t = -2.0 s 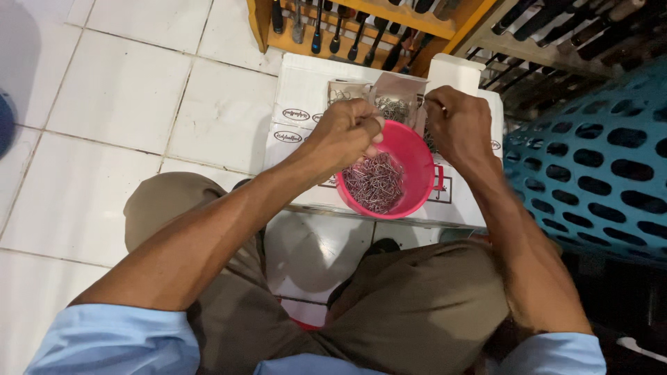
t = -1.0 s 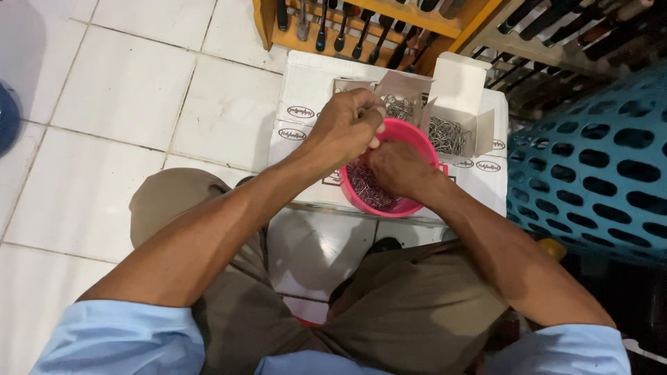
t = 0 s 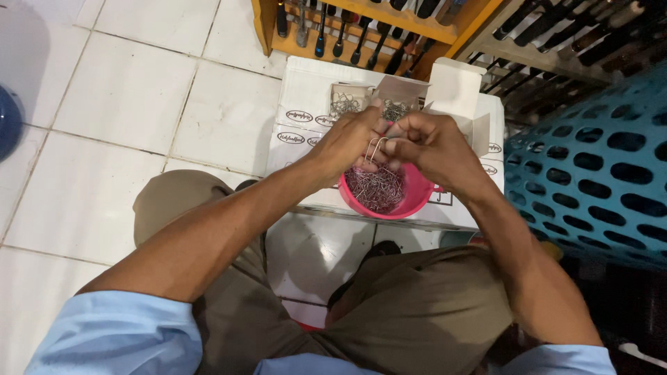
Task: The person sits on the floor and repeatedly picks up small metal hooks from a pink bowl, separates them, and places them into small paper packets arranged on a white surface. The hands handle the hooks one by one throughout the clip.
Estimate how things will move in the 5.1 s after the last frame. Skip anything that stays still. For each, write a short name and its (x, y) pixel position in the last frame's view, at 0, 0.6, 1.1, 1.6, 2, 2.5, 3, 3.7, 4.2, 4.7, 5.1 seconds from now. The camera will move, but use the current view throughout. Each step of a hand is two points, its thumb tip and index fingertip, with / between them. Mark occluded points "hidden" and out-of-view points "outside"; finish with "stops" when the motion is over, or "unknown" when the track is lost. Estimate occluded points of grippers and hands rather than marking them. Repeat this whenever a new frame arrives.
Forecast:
small bunch of metal hooks: (370, 149) (373, 142) (368, 132) (365, 126) (371, 132) (378, 139) (385, 145) (367, 155) (369, 149) (364, 125) (361, 119)
silver fishing hook: (379, 145) (390, 129) hidden hidden hidden hidden hidden hidden hidden hidden hidden
silver fishing hook: hidden hidden hidden hidden hidden (384, 158) (400, 157) (374, 152) (375, 145) hidden hidden
left hand: (379, 99)/(390, 132) (385, 108)/(388, 130) (379, 98)/(382, 116) (368, 92)/(378, 105) (374, 100)/(380, 114) (374, 134)/(381, 141) (377, 151)/(384, 152) (378, 106)/(385, 137) (378, 97)/(386, 130) (367, 133)/(380, 123) (361, 123)/(376, 115)
right hand: (387, 151)/(384, 141) (397, 133)/(395, 127) (427, 100)/(418, 91) (378, 175)/(373, 170) (368, 173)/(372, 172) (398, 159)/(388, 162) (409, 150)/(399, 150) (383, 151)/(376, 148) (381, 150)/(376, 143) (431, 102)/(424, 99) (417, 99)/(405, 92)

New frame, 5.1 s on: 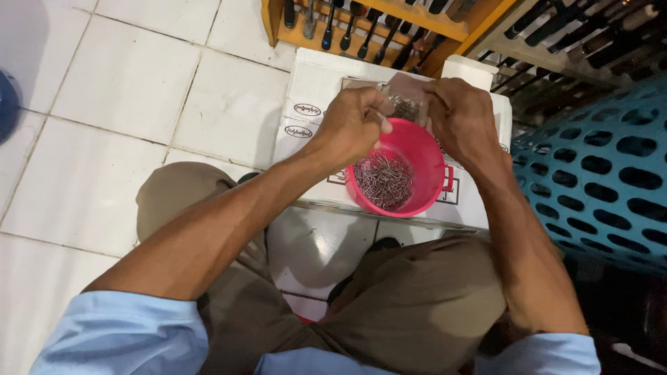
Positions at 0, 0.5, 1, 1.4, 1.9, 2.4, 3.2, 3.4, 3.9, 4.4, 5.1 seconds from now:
small bunch of metal hooks: (375, 115) (378, 117) (383, 131) (387, 141) hidden hidden hidden (394, 133) (394, 134) (385, 117) (385, 113)
silver fishing hook: hidden hidden (398, 153) (401, 143) (400, 138) (398, 134) (408, 130) (411, 129) (402, 130) hidden hidden
left hand: (376, 119)/(390, 111) (375, 116)/(390, 113) (388, 134)/(397, 135) (391, 150)/(398, 152) (391, 135)/(396, 143) (391, 126)/(401, 138) (394, 120)/(396, 123) (387, 125)/(395, 116) (392, 117)/(400, 117) (379, 116)/(396, 107) (377, 108)/(395, 100)
right hand: (432, 97)/(420, 89) (391, 181)/(392, 177) (410, 156)/(397, 160) (409, 145)/(403, 131) (409, 143)/(403, 129) (392, 142)/(391, 132) (421, 125)/(414, 117) (424, 125)/(422, 106) (406, 136)/(405, 123) (438, 98)/(428, 96) (374, 168)/(373, 169)

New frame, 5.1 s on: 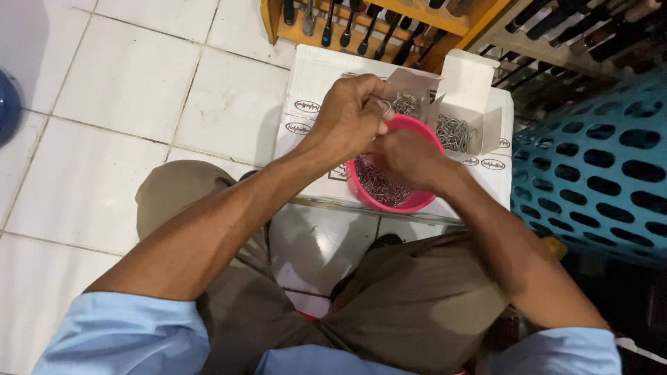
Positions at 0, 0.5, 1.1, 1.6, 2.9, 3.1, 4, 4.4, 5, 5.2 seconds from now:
small bunch of metal hooks: (385, 107) (384, 117) (384, 117) (387, 118) (381, 124) (382, 125) (382, 119) (375, 111) stops
left hand: (377, 103)/(395, 94) (379, 112)/(397, 108) (380, 114)/(397, 111) (382, 113)/(399, 108) (375, 121)/(391, 115) (375, 121)/(391, 116) (372, 116)/(387, 105) (366, 106)/(385, 96) stops
right hand: (374, 163)/(373, 164) (383, 150)/(386, 154) (383, 170)/(393, 169) (376, 155)/(384, 159) (403, 138)/(397, 138) (394, 130)/(393, 140) (431, 92)/(423, 99) (429, 93)/(422, 94) (372, 186)/(361, 162) (368, 170)/(372, 167)

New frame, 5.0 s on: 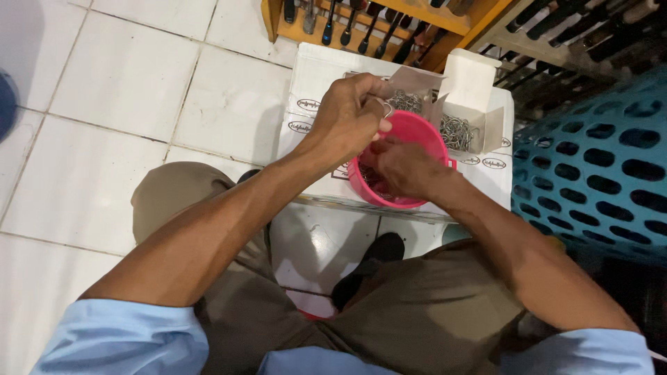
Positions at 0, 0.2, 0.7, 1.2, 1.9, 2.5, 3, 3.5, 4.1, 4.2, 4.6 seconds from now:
small bunch of metal hooks: (386, 108) (385, 110) (389, 114) (390, 115) (389, 124) (390, 127) (391, 134) (392, 131) (390, 117) stops
silver fishing hook: hidden hidden hidden hidden (409, 144) (407, 138) (405, 133) (405, 129) hidden hidden hidden
left hand: (376, 102)/(392, 94) (374, 103)/(391, 94) (380, 109)/(397, 100) (381, 109)/(399, 101) (386, 121)/(399, 115) (390, 119)/(397, 118) (396, 96)/(402, 118) (398, 98)/(404, 117) (387, 104)/(396, 101) (387, 103)/(396, 100) (388, 98)/(399, 94)
right hand: (376, 184)/(364, 161) (371, 169)/(375, 166) (383, 159)/(388, 164) (387, 165)/(394, 166) (429, 140)/(408, 123) (429, 136)/(419, 125) (412, 139)/(405, 125) (411, 135)/(406, 116) (439, 88)/(429, 79) (437, 90)/(427, 81) (404, 131)/(393, 131)

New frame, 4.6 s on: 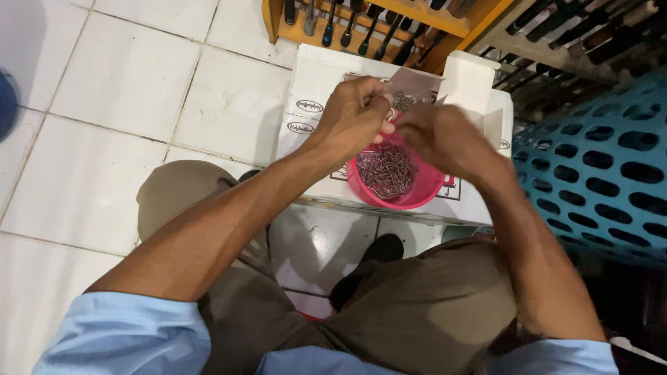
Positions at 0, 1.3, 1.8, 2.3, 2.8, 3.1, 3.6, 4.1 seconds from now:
small bunch of metal hooks: (389, 115) hidden hidden (386, 142) (390, 135) (391, 133) (390, 133) (399, 144)
silver fishing hook: hidden (400, 148) (404, 139) (409, 140) hidden hidden hidden (412, 138)
left hand: (386, 100)/(397, 96) (387, 136)/(397, 133) (391, 148)/(400, 147) (393, 115)/(395, 130) (393, 103)/(398, 122) (394, 100)/(399, 121) (390, 116)/(399, 120) (396, 156)/(415, 144)
right hand: (402, 132)/(392, 132) (418, 142)/(405, 142) (436, 119)/(422, 121) (430, 133)/(418, 131) (425, 137)/(420, 138) (422, 140)/(414, 140) (423, 136)/(414, 136) (431, 131)/(421, 122)

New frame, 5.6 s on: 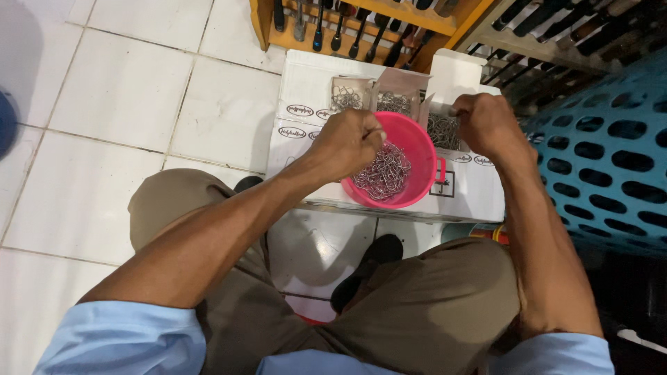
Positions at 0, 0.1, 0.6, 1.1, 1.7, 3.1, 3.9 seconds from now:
left hand: (381, 138)/(384, 141) (379, 135)/(384, 140) (376, 117)/(383, 124) (376, 121)/(381, 127) (375, 121)/(379, 128) (377, 147)/(376, 153) (379, 134)/(384, 148)
right hand: (465, 119)/(449, 117) (464, 114)/(450, 109) (386, 173)/(393, 173) (384, 175)/(388, 168) (398, 135)/(384, 139) (406, 131)/(397, 127) (397, 147)/(394, 150)

